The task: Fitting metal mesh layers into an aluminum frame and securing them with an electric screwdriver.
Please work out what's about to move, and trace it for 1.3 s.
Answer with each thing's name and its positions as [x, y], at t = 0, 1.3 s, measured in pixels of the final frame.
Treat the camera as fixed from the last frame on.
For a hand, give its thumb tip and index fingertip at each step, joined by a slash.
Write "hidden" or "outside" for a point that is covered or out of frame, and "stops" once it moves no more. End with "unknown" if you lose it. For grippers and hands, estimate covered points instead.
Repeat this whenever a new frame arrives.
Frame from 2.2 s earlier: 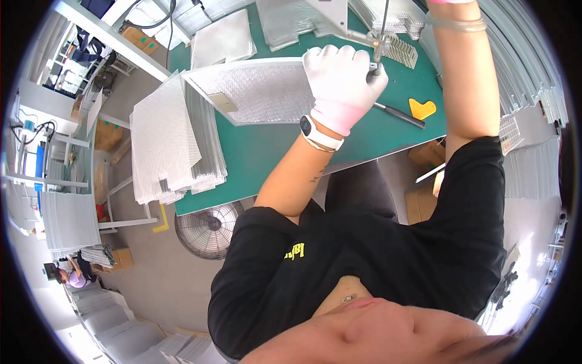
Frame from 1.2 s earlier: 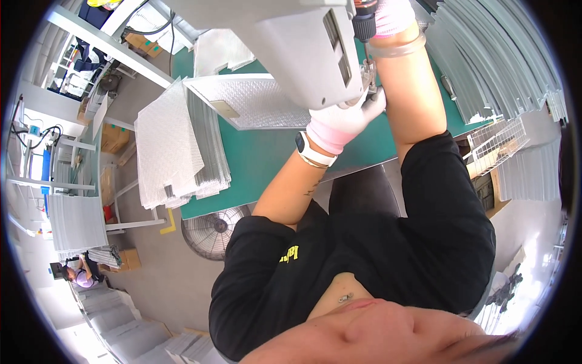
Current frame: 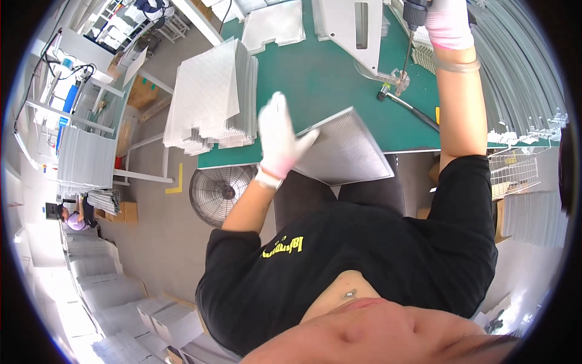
aluminum-framed mesh filter: [341, 150] [377, 176]
electric screwdriver with screw feeder: [415, 15] [397, 57]
left hand: [313, 132]/[296, 108] [351, 164]/[357, 147]

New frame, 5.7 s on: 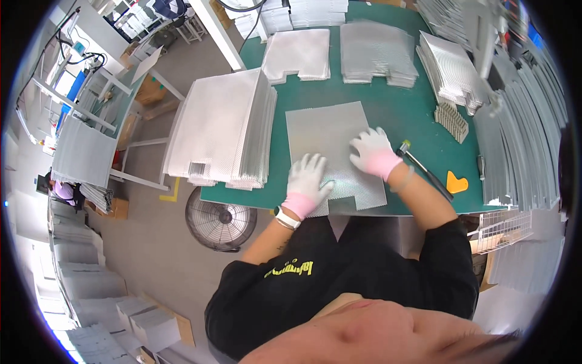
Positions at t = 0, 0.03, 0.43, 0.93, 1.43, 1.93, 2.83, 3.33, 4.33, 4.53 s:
notched metal mesh sheet: [298, 53] [298, 53] [296, 52] [292, 13] [334, 131] [330, 151] [334, 155] [335, 150] stops
notched metal mesh sheet: [377, 51] [377, 51] [377, 51] [377, 51] [377, 51] [377, 51] [377, 51] [370, 52] [352, 107] [331, 127]
left hand: [333, 180]/[323, 157] [331, 181]/[321, 158] [331, 187]/[324, 162] [333, 184]/[325, 159] [271, 172]/[284, 161] [311, 189]/[290, 162] [310, 187]/[294, 160] [311, 181]/[303, 159] [281, 174]/[274, 152] [298, 175]/[275, 150]
right hand: [353, 155]/[351, 137] [346, 143]/[346, 127] [309, 72]/[321, 67] [319, 22]/[318, 8] [392, 171]/[394, 153] [373, 188]/[374, 175] [372, 191]/[374, 177] [403, 71]/[413, 64] [409, 97]/[409, 82] [383, 165]/[382, 150]

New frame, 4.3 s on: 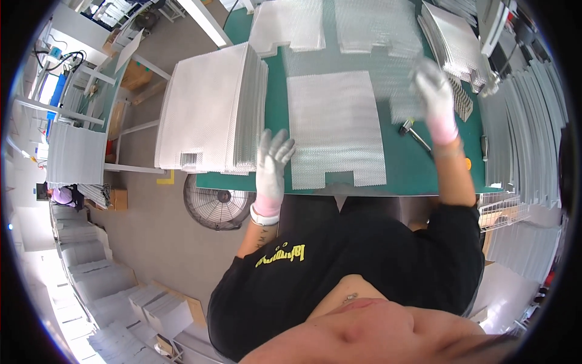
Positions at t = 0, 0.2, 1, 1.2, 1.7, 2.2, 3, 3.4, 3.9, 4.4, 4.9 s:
notched metal mesh sheet: [355, 82] [332, 107] [335, 128] [335, 128] [334, 127] [329, 128] stops
notched metal mesh sheet: [287, 24] [287, 24] [287, 24] [287, 24] [287, 24] [287, 24] [281, 22] [283, 21] [281, 19] outside [335, 105]
left hand: [279, 156]/[270, 131] [297, 156]/[271, 129] [311, 162]/[296, 136] [311, 163]/[296, 137] [311, 161]/[298, 135] [318, 163]/[309, 139] [319, 161]/[310, 138] [320, 160]/[310, 138] [319, 160]/[310, 137] [320, 159]/[310, 136] [275, 146]/[283, 130]
right hand: [417, 74]/[417, 57] [388, 144]/[387, 128] [370, 159]/[376, 140] [370, 160]/[376, 141] [372, 157]/[376, 141] [304, 39]/[316, 35] [296, 47]/[315, 34] [301, 36]/[313, 27] [302, 31]/[303, 20] outside [396, 148]/[396, 130]

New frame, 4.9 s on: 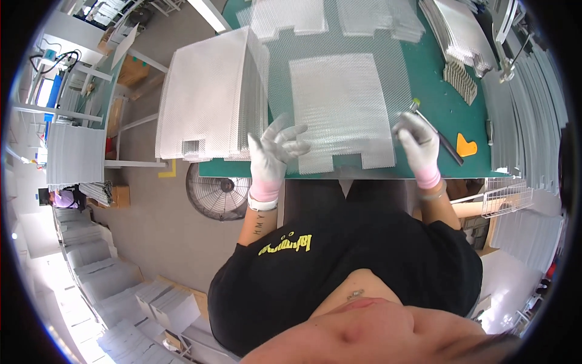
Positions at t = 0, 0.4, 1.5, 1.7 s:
notched metal mesh sheet: [338, 86] [338, 100] [336, 109] [351, 105]
left hand: [278, 132]/[286, 115] [316, 146]/[282, 119] [311, 146]/[284, 116] [322, 140]/[317, 112]
right hand: [401, 129]/[401, 111] [388, 148]/[389, 134] [398, 129]/[397, 116] [464, 47]/[479, 41]

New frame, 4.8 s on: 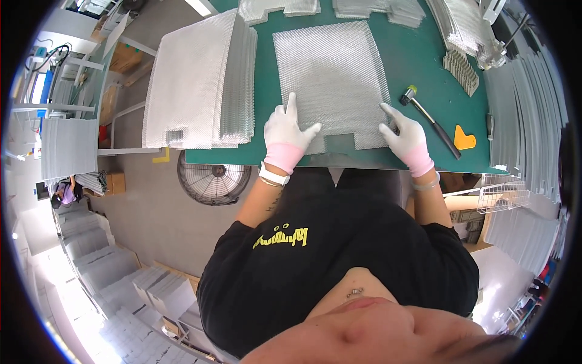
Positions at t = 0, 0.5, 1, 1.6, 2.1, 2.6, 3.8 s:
coarse notched metal mesh sheet: [331, 84] [329, 90] [327, 89] [335, 106] [337, 108] stops
gray plastic latch piece: hidden hidden hidden hidden [382, 184] [346, 177] [341, 180]
left hand: [318, 127]/[290, 95] [313, 128]/[289, 99] [311, 126]/[288, 95] [314, 149]/[301, 118] [320, 173]/[328, 174] [320, 167]/[330, 166] [337, 175]/[340, 182]
right hand: [383, 127]/[384, 106] [378, 129]/[378, 108] [376, 131]/[375, 109] [472, 92]/[477, 80] [384, 186]/[386, 170] [352, 176]/[343, 170] [363, 168]/[358, 172]

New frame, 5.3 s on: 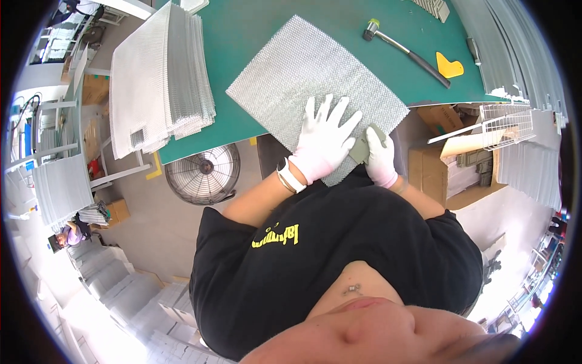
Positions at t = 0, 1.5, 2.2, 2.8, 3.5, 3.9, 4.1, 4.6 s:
coarse notched metal mesh sheet: [314, 91] [315, 60] [300, 43] [300, 43] [300, 43] [299, 61] [293, 44] [288, 17]
gray plastic latch piece: [360, 150] [345, 115] [313, 88] [313, 88] [313, 88] [287, 110] [285, 91] [294, 55]
long aluminum frame strip: [459, 132] [460, 135] [406, 138] [346, 217] [398, 152] [385, 139] [385, 132] [385, 127]
left hand: [351, 140]/[359, 113] [346, 126]/[349, 93] [194, 140]/[217, 109] [128, 184]/[155, 158] [265, 123]/[272, 107] [328, 122]/[338, 121] [326, 92]/[339, 89] [340, 47]/[346, 44]
right hand: [370, 130]/[363, 130] [444, 137]/[453, 145] [480, 130]/[465, 116] [460, 138]/[451, 139] [396, 7]/[387, 13] [364, 99]/[355, 91] [372, 120]/[377, 91] [374, 109]/[373, 83]

